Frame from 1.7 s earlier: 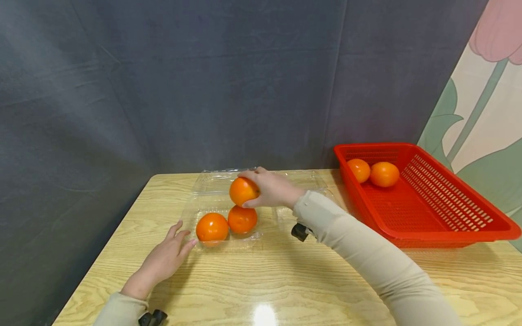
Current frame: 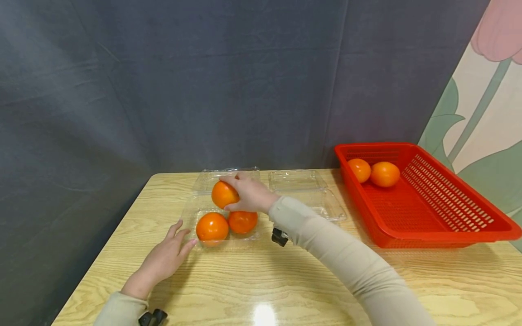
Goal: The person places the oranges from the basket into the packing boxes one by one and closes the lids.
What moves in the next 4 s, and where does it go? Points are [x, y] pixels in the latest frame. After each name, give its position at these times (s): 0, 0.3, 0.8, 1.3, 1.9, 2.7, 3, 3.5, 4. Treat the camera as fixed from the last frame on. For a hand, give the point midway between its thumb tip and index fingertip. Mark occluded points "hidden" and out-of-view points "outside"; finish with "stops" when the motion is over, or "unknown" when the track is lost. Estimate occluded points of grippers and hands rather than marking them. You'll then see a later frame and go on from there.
orange: [225, 195] [224, 196] [226, 201] [226, 202] [226, 203] [223, 209] stops
orange: [212, 229] [212, 229] [212, 229] [212, 229] [212, 229] [200, 227] stops
left hand: [199, 236] [199, 235] [199, 235] [199, 234] [197, 231] [197, 228] stops
right hand: [227, 194] [226, 196] [227, 199] [228, 202] stops

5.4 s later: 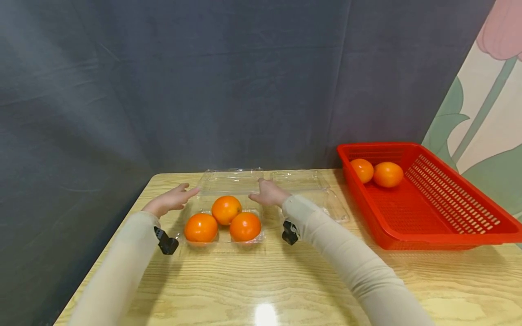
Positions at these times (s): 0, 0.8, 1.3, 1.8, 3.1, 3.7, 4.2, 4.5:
right hand: [260, 188] [259, 188] [259, 186] [260, 184] [264, 178] stops

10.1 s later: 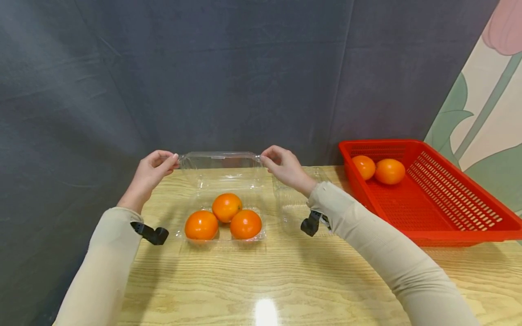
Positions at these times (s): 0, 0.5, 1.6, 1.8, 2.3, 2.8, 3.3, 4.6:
clear plastic clamshell box: [223, 201] [222, 203] [222, 205] [222, 206] stops
left hand: [183, 157] [182, 162] [180, 172] [180, 174] [180, 179] [179, 185] [180, 193] [183, 207]
right hand: [266, 160] [267, 163] [267, 173] [267, 175] [267, 180] [268, 184] [268, 190] [268, 205]

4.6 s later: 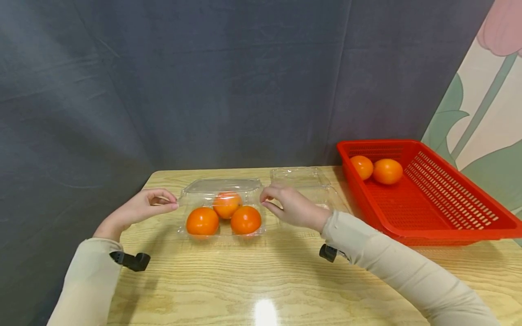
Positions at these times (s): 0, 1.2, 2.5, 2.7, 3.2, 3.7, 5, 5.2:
left hand: [183, 207] [184, 219] [188, 231] [187, 232] [186, 234] [187, 234] [186, 229] [185, 229]
right hand: [268, 205] [269, 217] [269, 229] [268, 232] [267, 236] [269, 230] stops

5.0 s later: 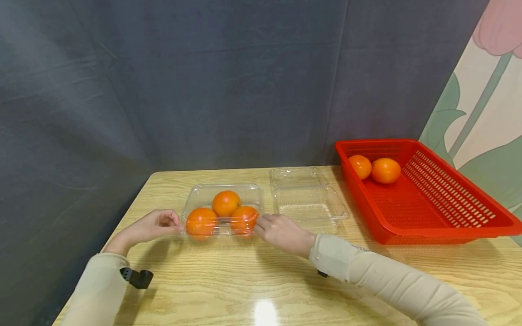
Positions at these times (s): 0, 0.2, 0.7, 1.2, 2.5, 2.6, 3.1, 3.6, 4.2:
left hand: [185, 230] [184, 230] [184, 231] [184, 230] [185, 231] [185, 231] [185, 231] [184, 230] [220, 205]
right hand: [268, 227] [268, 228] [269, 228] [269, 228] [269, 228] [270, 228] [270, 227] [269, 230] [285, 224]

